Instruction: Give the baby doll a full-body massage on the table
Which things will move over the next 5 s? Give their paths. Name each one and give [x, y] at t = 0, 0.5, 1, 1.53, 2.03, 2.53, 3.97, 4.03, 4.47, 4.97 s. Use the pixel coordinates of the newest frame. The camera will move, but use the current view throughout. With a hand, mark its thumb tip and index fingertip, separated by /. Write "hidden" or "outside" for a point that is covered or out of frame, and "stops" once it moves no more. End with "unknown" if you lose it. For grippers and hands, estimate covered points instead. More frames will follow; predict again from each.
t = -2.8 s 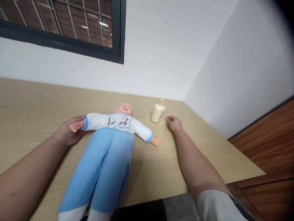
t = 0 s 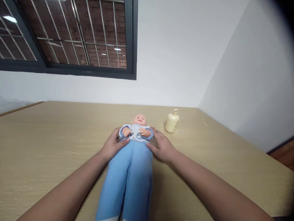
baby doll in blue and white outfit: [134, 148] [135, 143] [138, 145] [139, 149] [137, 142] [138, 147] [137, 143] stops
left hand: [129, 138]/[127, 128] [113, 129]/[114, 128] [121, 130]/[118, 129] [133, 144]/[131, 129] [113, 131]/[114, 130] [129, 138]/[128, 128] [129, 141]/[126, 125] [129, 140]/[127, 125] [132, 136]/[132, 130] [114, 127]/[114, 126]
right hand: [147, 145]/[149, 127] [160, 130]/[159, 128] [158, 131]/[159, 124] [151, 141]/[148, 128] [164, 128]/[163, 127] [155, 137]/[152, 128] [155, 135]/[157, 125] [151, 140]/[152, 127] [145, 148]/[144, 134] [163, 126]/[163, 123]

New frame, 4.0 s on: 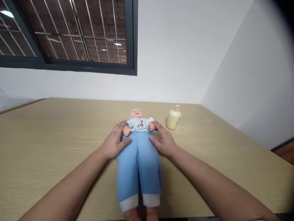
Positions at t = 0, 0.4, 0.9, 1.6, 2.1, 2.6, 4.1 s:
baby doll in blue and white outfit: [138, 139] [138, 141] [137, 140] [142, 138] [147, 137] [145, 136] [145, 134]
left hand: [129, 136]/[127, 122] [132, 132]/[133, 126] [115, 124]/[115, 123] [125, 146]/[134, 132] [140, 163]/[155, 157] [136, 148]/[142, 142] [138, 158]/[150, 155]
right hand: [152, 137]/[153, 123] [146, 144]/[144, 131] [164, 123]/[164, 120] [168, 122]/[169, 121] [168, 122]/[169, 121] [161, 127]/[165, 118] [169, 120]/[166, 121]

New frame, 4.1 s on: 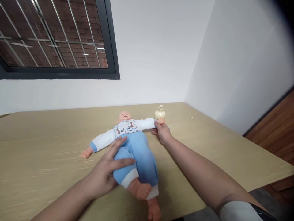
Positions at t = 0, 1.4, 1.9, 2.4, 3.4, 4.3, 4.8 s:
left hand: [123, 167]/[135, 162] [116, 171]/[136, 161] [128, 169]/[136, 155] [120, 156]/[124, 150] [122, 163]/[125, 143] [120, 159]/[127, 146] [121, 153]/[123, 146]

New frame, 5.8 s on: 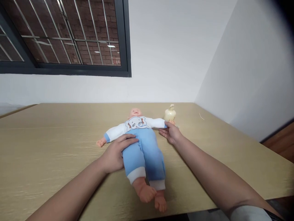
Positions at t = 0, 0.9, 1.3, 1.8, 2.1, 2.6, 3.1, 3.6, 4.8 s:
left hand: [132, 157]/[139, 141] [131, 147]/[136, 138] [134, 156]/[140, 142] [131, 150]/[139, 141] [133, 147]/[138, 139] [135, 149]/[140, 140] [135, 159]/[146, 147] [132, 151]/[142, 141] [120, 145]/[126, 139]
right hand: [164, 123]/[162, 122] [149, 136]/[150, 122] [163, 121]/[162, 120] [164, 121]/[163, 120] [149, 136]/[149, 123] [149, 138]/[149, 123] [166, 121]/[163, 122] [158, 125]/[158, 118] [156, 131]/[156, 132]

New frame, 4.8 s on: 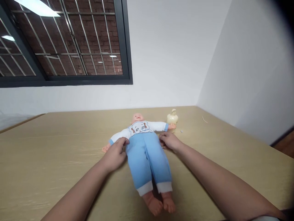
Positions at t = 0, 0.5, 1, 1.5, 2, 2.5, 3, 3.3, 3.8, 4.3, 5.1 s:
baby doll in blue and white outfit: [144, 140] [136, 141] [136, 141] [133, 147] [134, 148] [135, 148] [136, 151] [131, 152] [131, 151] stops
left hand: [124, 151]/[129, 145] [128, 141]/[127, 148] [127, 141]/[127, 145] [119, 137]/[116, 140] [123, 138]/[122, 135] [127, 142]/[130, 133] [118, 144]/[117, 136] [114, 141]/[113, 135] [119, 138]/[117, 133] [126, 135]/[118, 125] unknown
right hand: [159, 136]/[158, 137] [151, 160]/[146, 134] [149, 162]/[137, 156] [148, 170]/[137, 161] [147, 162]/[140, 149] [142, 166]/[141, 146] [150, 173]/[139, 161] [152, 194]/[132, 190] [146, 166]/[135, 159] [142, 161]/[133, 157] [146, 176]/[131, 170]

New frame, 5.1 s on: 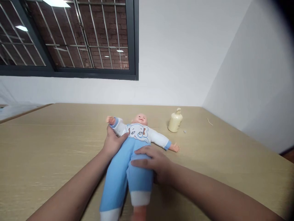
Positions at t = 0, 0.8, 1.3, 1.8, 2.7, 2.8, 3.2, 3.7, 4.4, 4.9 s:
right hand: [146, 172]/[132, 165] [145, 168]/[133, 160] [141, 153]/[138, 145] [146, 176]/[131, 165] [144, 157]/[136, 148] [144, 153]/[137, 146] [141, 156]/[138, 145] [143, 196]/[127, 181] [144, 163]/[135, 154] [142, 155]/[137, 147]

